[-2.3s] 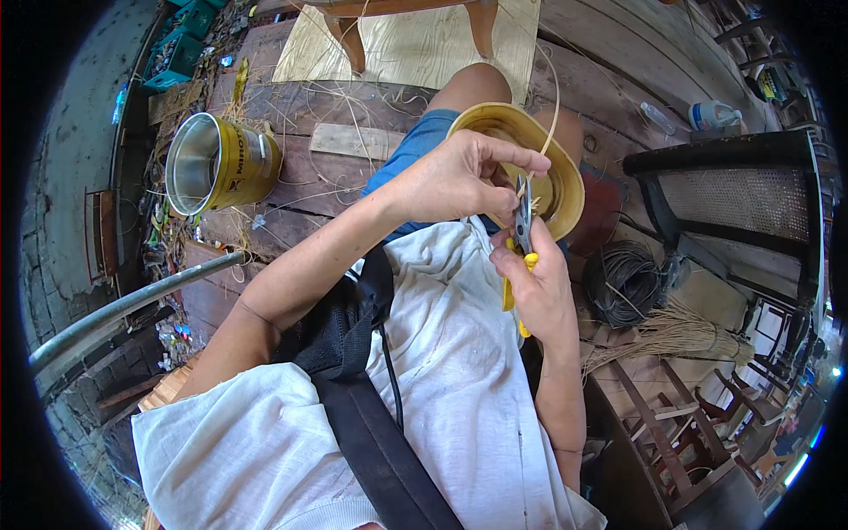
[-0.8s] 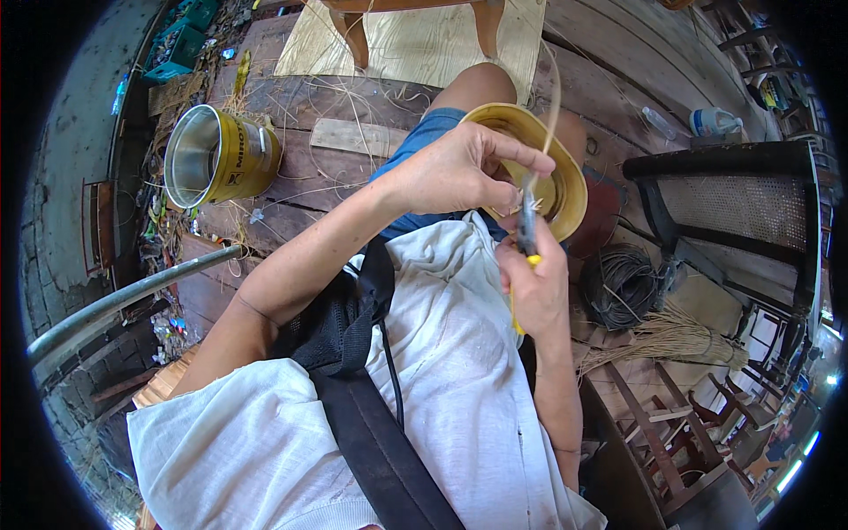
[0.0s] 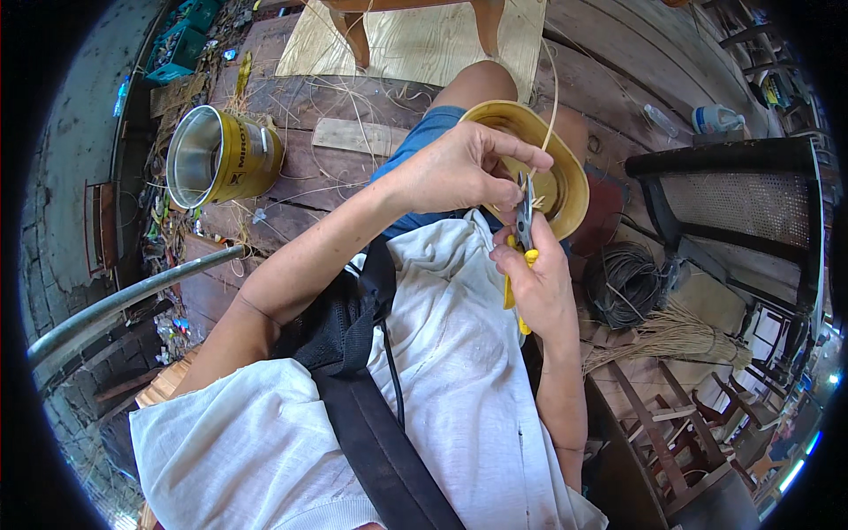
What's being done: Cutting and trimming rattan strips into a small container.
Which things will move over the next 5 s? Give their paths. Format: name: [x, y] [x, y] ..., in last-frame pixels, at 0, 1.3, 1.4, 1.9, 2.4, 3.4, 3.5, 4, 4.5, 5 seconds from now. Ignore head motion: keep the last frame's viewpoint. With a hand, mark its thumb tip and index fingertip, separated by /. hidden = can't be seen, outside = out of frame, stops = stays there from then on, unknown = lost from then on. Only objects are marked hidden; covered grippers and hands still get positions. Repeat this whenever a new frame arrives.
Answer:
yellow-handled shears: [523, 244] [525, 246] [528, 249] [538, 257] [525, 243] [524, 247] [524, 247] [558, 262] [696, 167] [606, 159]
long thin rattan strip: [555, 97] [553, 99] [552, 99] [554, 81] [552, 92] [552, 99] [553, 98] [545, 91] [653, 92] [614, 110]
left hand: [517, 196]/[547, 169] [516, 194]/[545, 171] [519, 200]/[550, 173] [520, 177]/[537, 169] [515, 192]/[546, 167] [520, 196]/[546, 171] [520, 198]/[545, 174] [521, 188]/[537, 171] [510, 206]/[525, 198] [513, 196]/[524, 198]
right hand: [504, 248]/[504, 228] [505, 248]/[506, 230] [505, 247]/[508, 240] [517, 262]/[517, 235] [504, 243]/[511, 229] [503, 253]/[504, 224] [502, 252]/[503, 226] [536, 251]/[538, 239] [703, 132]/[698, 108] [592, 133]/[593, 117]

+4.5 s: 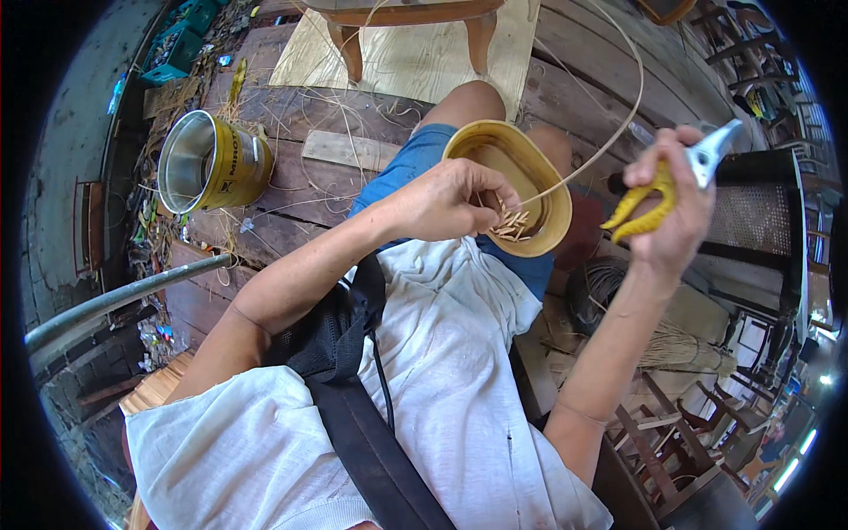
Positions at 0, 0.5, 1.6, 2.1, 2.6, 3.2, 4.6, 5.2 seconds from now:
yellow-handled shears: [673, 179] [588, 174] [713, 94] [524, 261] [513, 259] [770, 467] [515, 263] [516, 274]
long thin rattan strip: [633, 110] [596, 127] [654, 117] [551, 100] [533, 131] [523, 131] [541, 133] [520, 143]
left hand: [496, 220]/[511, 212] [499, 210]/[510, 211] [499, 225]/[519, 201] [507, 192]/[536, 170] [503, 215]/[533, 182] [513, 214]/[527, 184] [508, 216]/[536, 184] [502, 208]/[527, 184]
right hand: [680, 146]/[676, 123] [575, 150]/[576, 134] [706, 63]/[710, 57] [503, 265]/[507, 241] [491, 263]/[497, 245] outside/[762, 452] [494, 261]/[495, 237] [497, 279]/[496, 251]

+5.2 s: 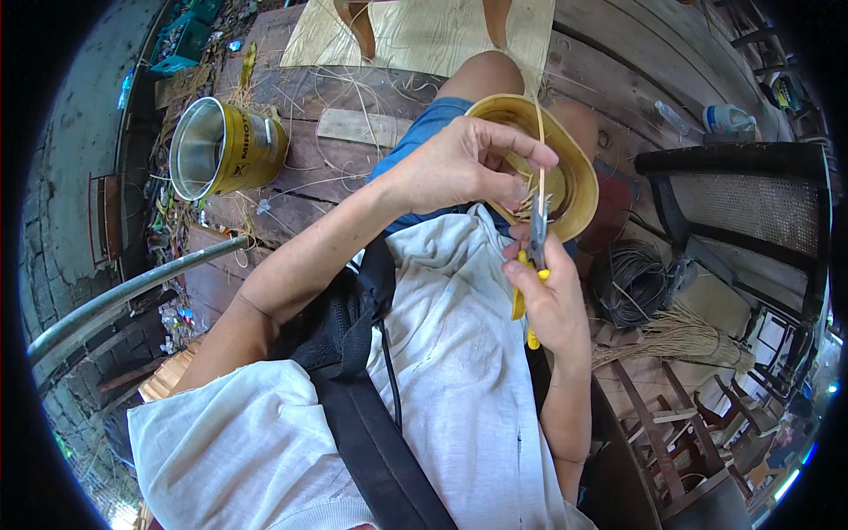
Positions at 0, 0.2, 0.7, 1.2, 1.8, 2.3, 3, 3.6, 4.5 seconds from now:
long thin rattan strip: [541, 119] [542, 113] [551, 110] [546, 112] [552, 114] [555, 113] [573, 110] [561, 103] [574, 109]
left hand: [521, 190]/[548, 164] [525, 200]/[549, 175] [527, 196]/[560, 137] [522, 198]/[555, 150] [520, 213]/[559, 159] [531, 206]/[568, 156] [535, 190]/[566, 167] [535, 192]/[566, 166] [535, 202]/[572, 164]
right hand: [514, 266]/[515, 235] [507, 263]/[511, 239] [505, 260]/[506, 237] [505, 256]/[504, 218] [504, 256]/[505, 212] [508, 255]/[513, 232] [512, 254]/[520, 234] [514, 268]/[519, 243] [510, 252]/[510, 222]

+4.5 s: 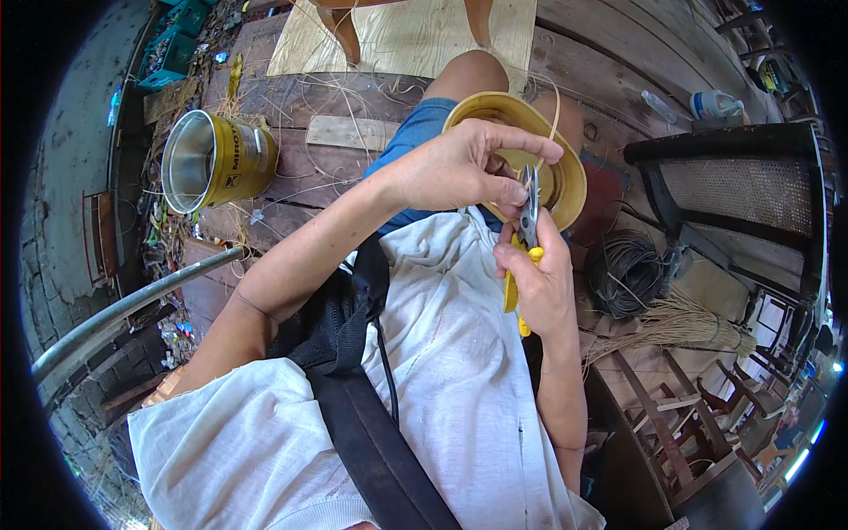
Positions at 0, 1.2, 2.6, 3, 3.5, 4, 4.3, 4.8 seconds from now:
yellow-handled shears: [526, 241] [533, 252] [525, 238] [517, 236] [548, 255] [522, 244] [523, 242] [542, 255]
long thin rattan strip: [558, 103] [564, 113] [554, 104] [552, 112] [545, 112] [549, 120] [547, 120] [537, 119]
left hand: [524, 196]/[559, 158] [528, 207]/[564, 177] [510, 190]/[547, 159] [515, 187]/[547, 150] [519, 183]/[543, 155] [517, 188]/[543, 155] [517, 190]/[546, 151] [517, 181]/[535, 160]
right hand: [502, 248]/[501, 219] [507, 257]/[512, 227] [503, 250]/[506, 224] [496, 242]/[497, 214] [522, 256]/[527, 228] [502, 247]/[504, 230] [500, 250]/[499, 221] [520, 258]/[521, 231]

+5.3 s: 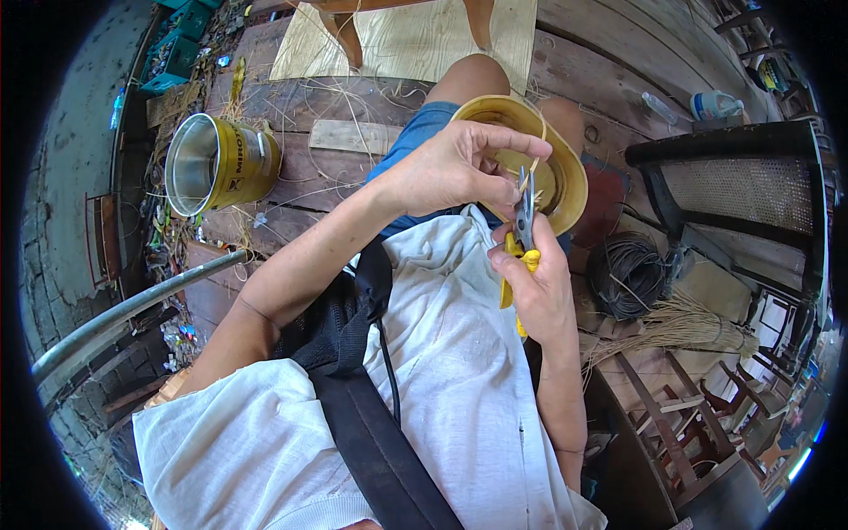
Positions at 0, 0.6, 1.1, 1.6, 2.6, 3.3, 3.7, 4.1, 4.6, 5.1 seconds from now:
yellow-handled shears: [522, 245] [541, 258] [525, 246] [532, 250] [528, 243] [541, 246] [551, 253] [546, 249] [525, 239] [542, 255]
long thin rattan strip: [543, 125] [540, 127] [540, 127] [541, 125] [528, 118] [541, 122] [536, 115] [531, 115] [535, 111] [535, 102]
left hand: [518, 195]/[548, 155] [528, 192]/[553, 156] [519, 187]/[539, 163] [524, 197]/[550, 166] [516, 173]/[526, 159] [524, 190]/[551, 158] [514, 180]/[542, 161] [517, 172]/[534, 163] [517, 189]/[540, 156] [516, 193]/[539, 157]
right hand: [501, 257]/[502, 226] [517, 263]/[519, 230] [508, 255]/[512, 227] [510, 259]/[509, 228] [509, 255]/[511, 229] [520, 254]/[518, 226] [531, 260]/[534, 225] [527, 257]/[528, 222] [507, 249]/[513, 227] [523, 260]/[523, 234]

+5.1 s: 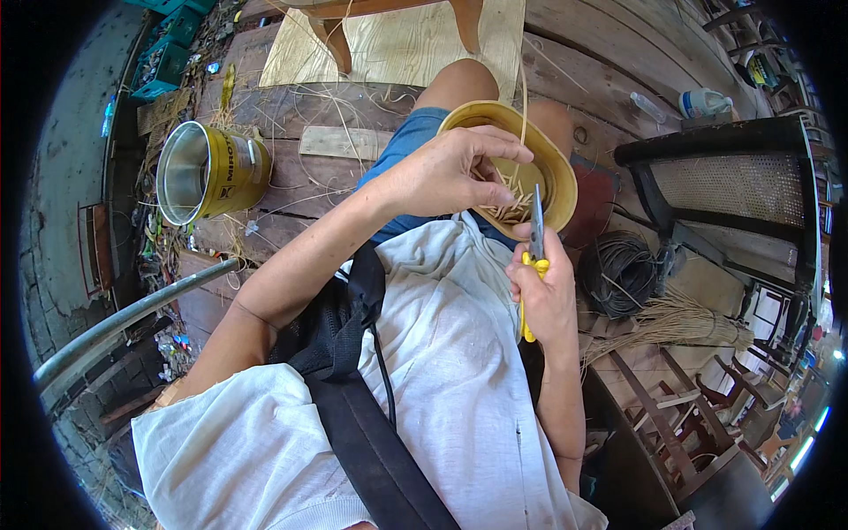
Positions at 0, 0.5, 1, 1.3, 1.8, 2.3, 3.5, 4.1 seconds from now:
yellow-handled shears: [534, 257] [517, 253] [517, 245] [524, 250] [527, 255] [516, 243] [517, 245] [525, 258]
long thin rattan strip: [525, 106] [511, 112] [536, 105] [533, 107] [530, 102] [535, 101] stops
left hand: [507, 196]/[529, 160] [505, 179]/[518, 164] [508, 191]/[534, 164] [513, 198]/[540, 163] [503, 182]/[520, 168] [504, 193]/[533, 164] [505, 194]/[538, 164] [505, 183]/[527, 163]
right hand: [515, 263]/[515, 237] [497, 260]/[500, 233] [499, 254]/[503, 231] [501, 258]/[502, 236] [513, 260]/[512, 231] [500, 254]/[498, 224] [499, 257]/[499, 231] [507, 264]/[508, 239]

